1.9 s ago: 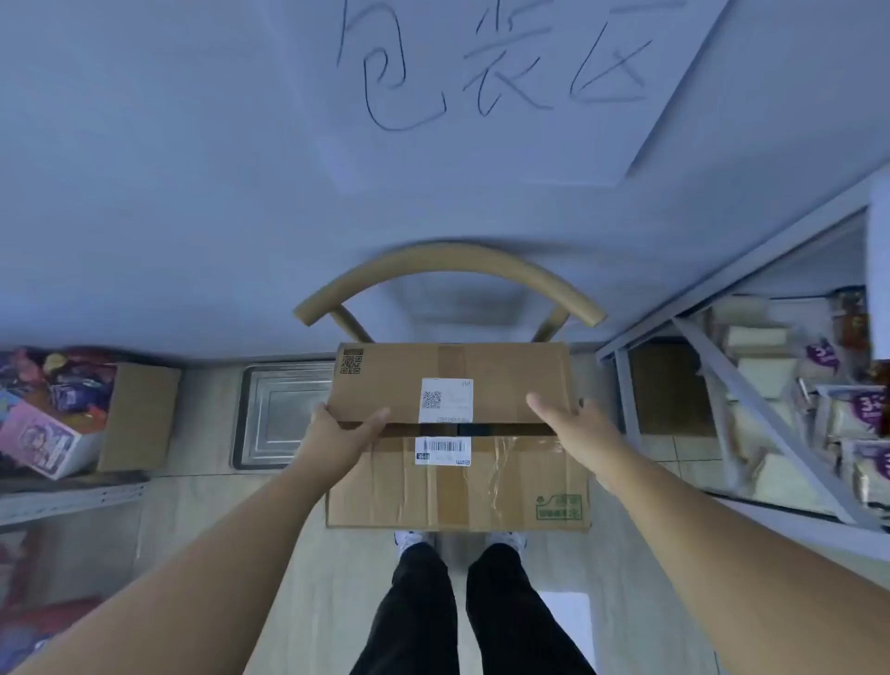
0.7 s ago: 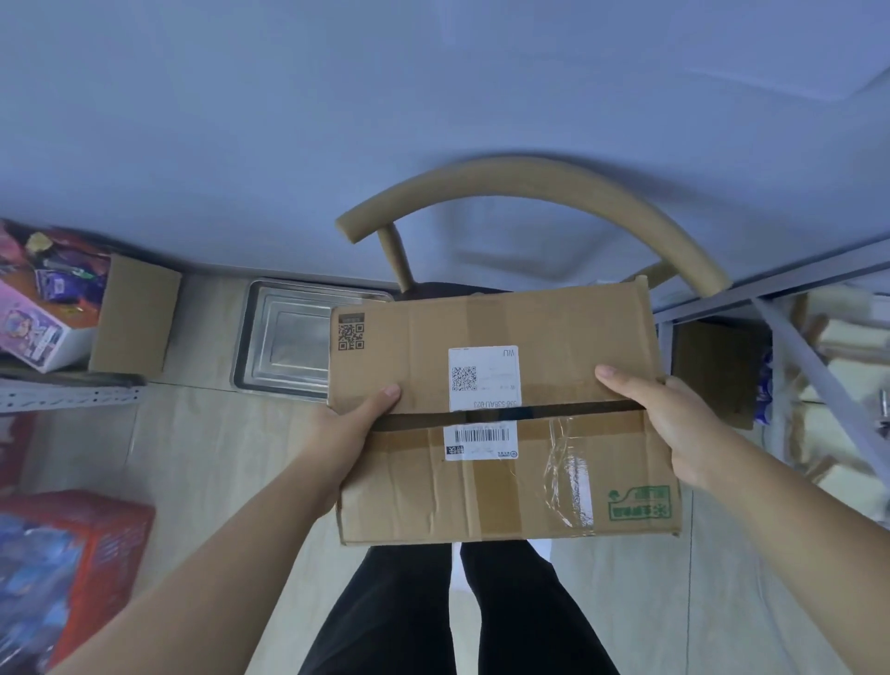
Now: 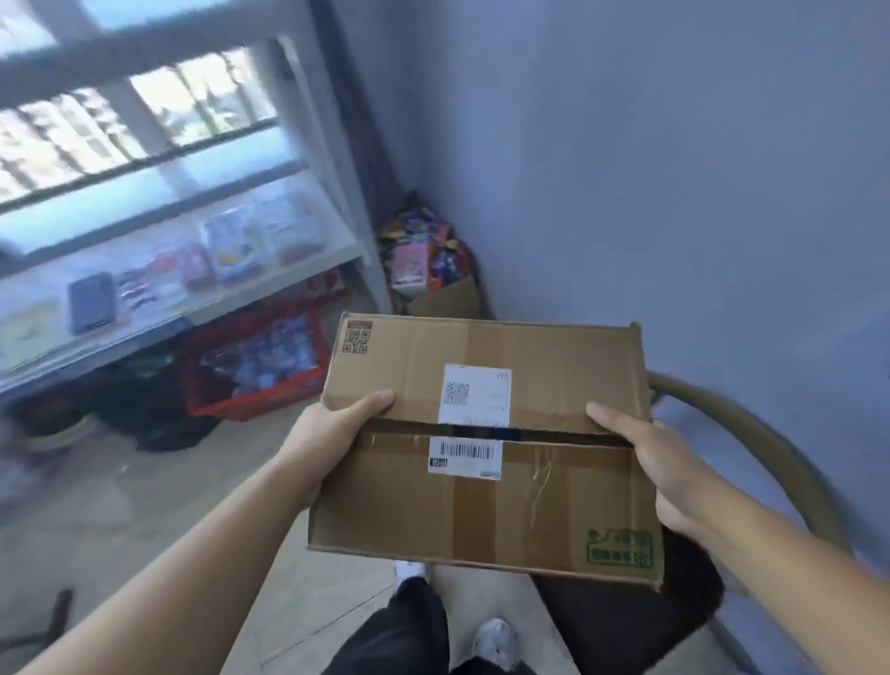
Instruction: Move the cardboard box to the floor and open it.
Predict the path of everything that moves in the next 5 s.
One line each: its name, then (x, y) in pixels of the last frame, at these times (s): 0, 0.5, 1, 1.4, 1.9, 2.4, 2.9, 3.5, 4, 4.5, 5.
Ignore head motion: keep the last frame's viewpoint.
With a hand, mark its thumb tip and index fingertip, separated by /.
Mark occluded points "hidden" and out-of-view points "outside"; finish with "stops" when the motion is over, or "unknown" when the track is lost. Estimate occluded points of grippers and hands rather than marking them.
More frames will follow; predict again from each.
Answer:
brown cardboard box: (487, 443) (127, 484) outside outside outside outside outside outside outside outside outside
left hand: (392, 396)/(383, 405) outside outside outside outside outside outside outside outside outside outside
right hand: (582, 401)/(588, 404) (181, 376)/(205, 390) outside outside outside outside outside outside outside outside outside

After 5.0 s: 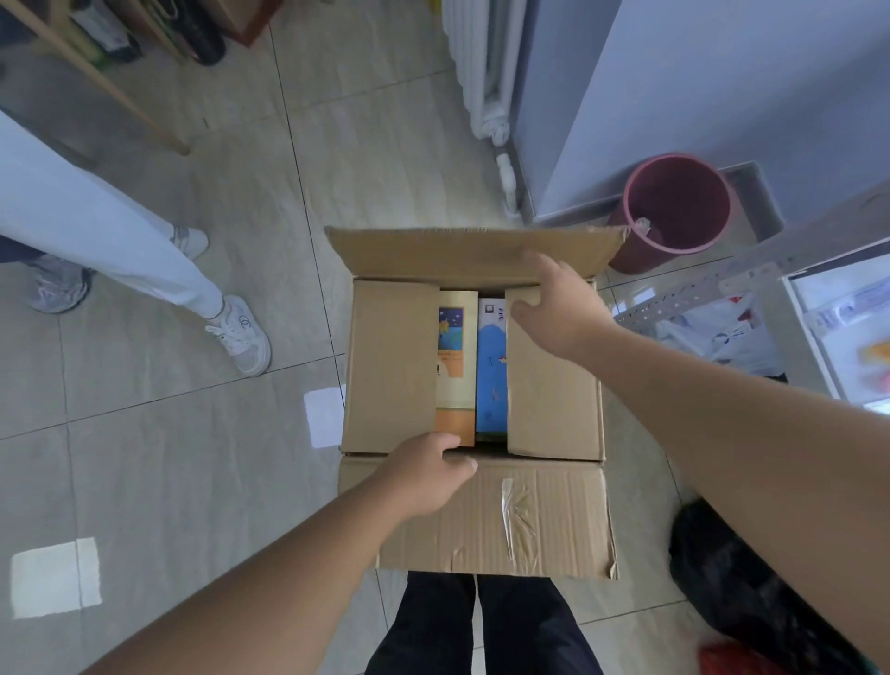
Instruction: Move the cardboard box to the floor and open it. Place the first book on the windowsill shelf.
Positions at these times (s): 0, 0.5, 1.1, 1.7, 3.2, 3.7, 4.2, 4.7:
book stack with cream and orange cover: (455, 367) (455, 367) (455, 367) (455, 367) (455, 367) (414, 375) (419, 373) (421, 372)
left hand: (470, 455)/(456, 428) (490, 454)/(469, 422) (404, 462)/(388, 412) (405, 444)/(368, 396) (400, 403)/(392, 391) (402, 401)/(391, 402) (411, 396)/(399, 404) (420, 397)/(420, 392)
right hand: (521, 303)/(528, 246) (516, 322)/(513, 287) (515, 442)/(499, 422) (563, 388)/(595, 415) (456, 371)/(466, 350) (455, 379)/(454, 358) (454, 376)/(465, 357) (446, 359)/(460, 365)

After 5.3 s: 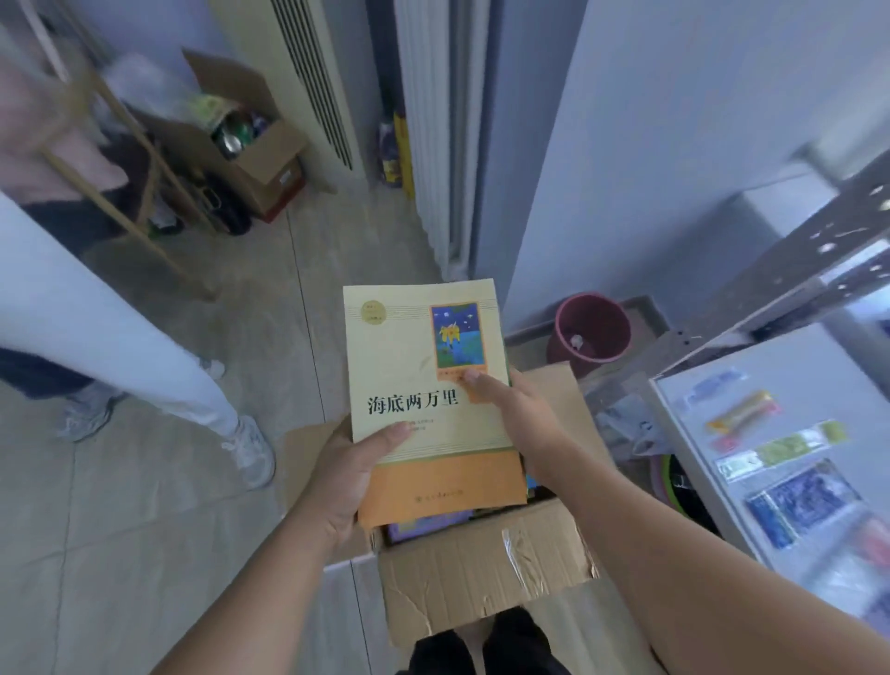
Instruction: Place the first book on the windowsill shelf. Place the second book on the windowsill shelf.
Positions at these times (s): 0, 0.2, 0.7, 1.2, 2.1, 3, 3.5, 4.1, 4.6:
book stack with cream and orange cover: (434, 401) (451, 378) outside hidden hidden outside outside hidden hidden
left hand: (418, 436)/(419, 416) (423, 405)/(425, 388) (786, 367)/(789, 330) unknown
right hand: (463, 379)/(463, 377) (485, 349)/(477, 350) outside unknown

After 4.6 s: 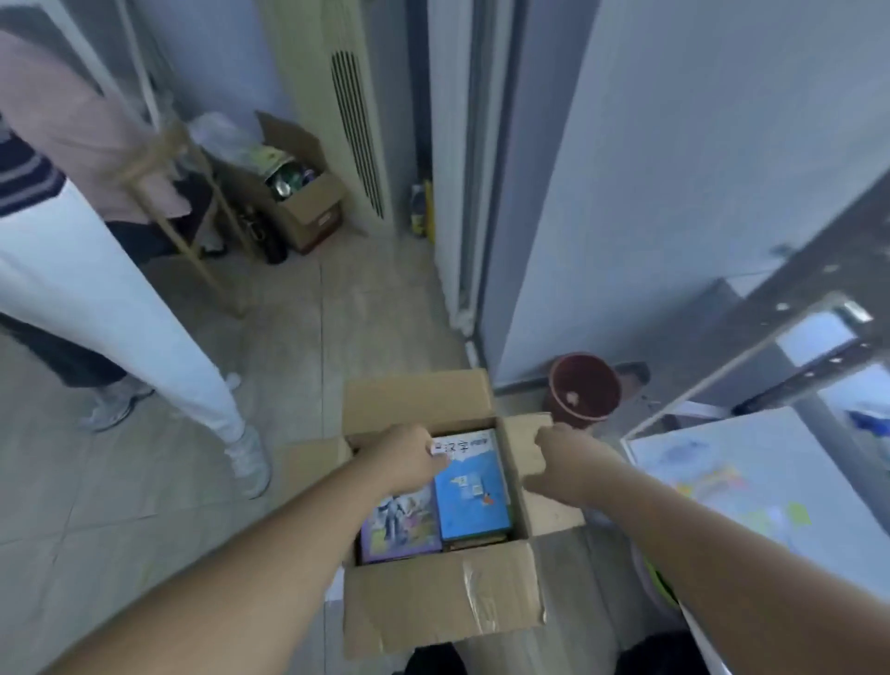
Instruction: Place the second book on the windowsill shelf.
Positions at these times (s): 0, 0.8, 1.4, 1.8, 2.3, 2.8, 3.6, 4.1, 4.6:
book stack with blue cover: (470, 486) (470, 486) (470, 482) (459, 480) (438, 396) (532, 240) hidden hidden hidden
left hand: (445, 456)/(418, 465) (457, 496)/(450, 490) (467, 486)/(450, 492) (453, 487)/(448, 480) (425, 409)/(426, 399) (511, 251)/(520, 232) outside outside outside
right hand: (519, 476)/(538, 443) (460, 508)/(488, 475) (463, 496)/(484, 481) (459, 479)/(491, 462) (445, 387)/(444, 388) (548, 232)/(547, 234) unknown

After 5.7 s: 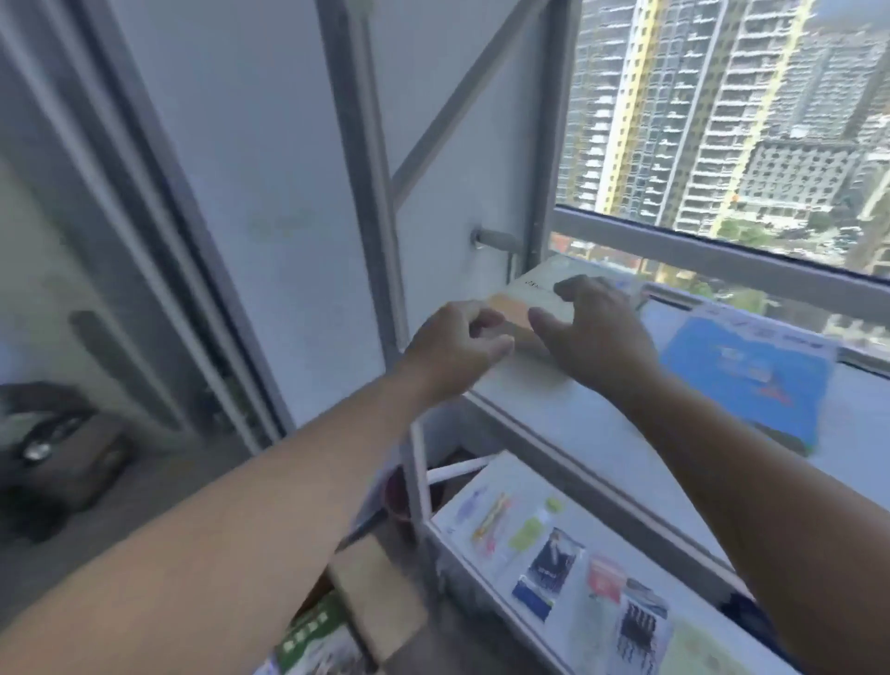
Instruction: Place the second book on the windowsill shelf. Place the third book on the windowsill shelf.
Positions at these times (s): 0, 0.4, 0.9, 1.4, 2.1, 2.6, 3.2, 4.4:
book stack with purple cover: outside outside outside outside outside outside (186, 626) (474, 376)
left hand: (513, 340)/(506, 324) (217, 473)/(215, 465) outside outside outside outside (184, 652)/(195, 646) (468, 372)/(478, 369)
right hand: (531, 309)/(554, 291) (244, 462)/(270, 437) (262, 648)/(279, 642) outside outside outside (211, 628)/(220, 636) (531, 392)/(558, 371)

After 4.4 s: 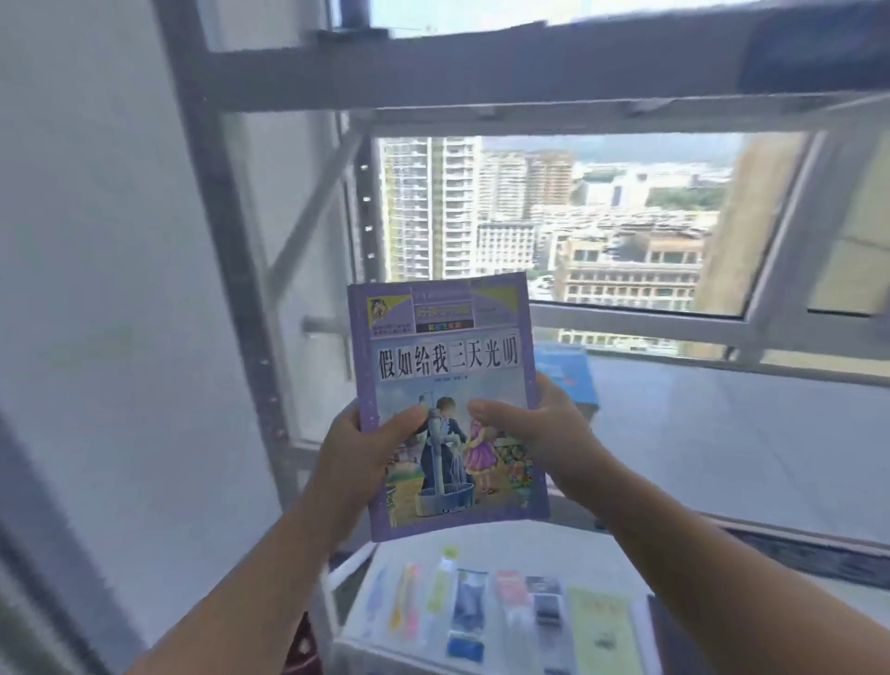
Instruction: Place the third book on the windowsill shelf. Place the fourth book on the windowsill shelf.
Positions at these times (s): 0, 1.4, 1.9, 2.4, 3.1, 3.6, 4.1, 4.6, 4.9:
book stack with purple cover: (448, 404) (698, 370) (707, 390) (714, 391) (695, 417) hidden hidden hidden hidden
left hand: (424, 412)/(417, 414) (677, 368)/(647, 386) (651, 389)/(651, 405) (667, 392)/(650, 392) (383, 561)/(360, 534) outside outside outside outside
right hand: (472, 410)/(477, 393) (705, 379)/(705, 397) (715, 405)/(730, 416) (730, 393)/(752, 388) (442, 537)/(433, 477) outside outside outside outside

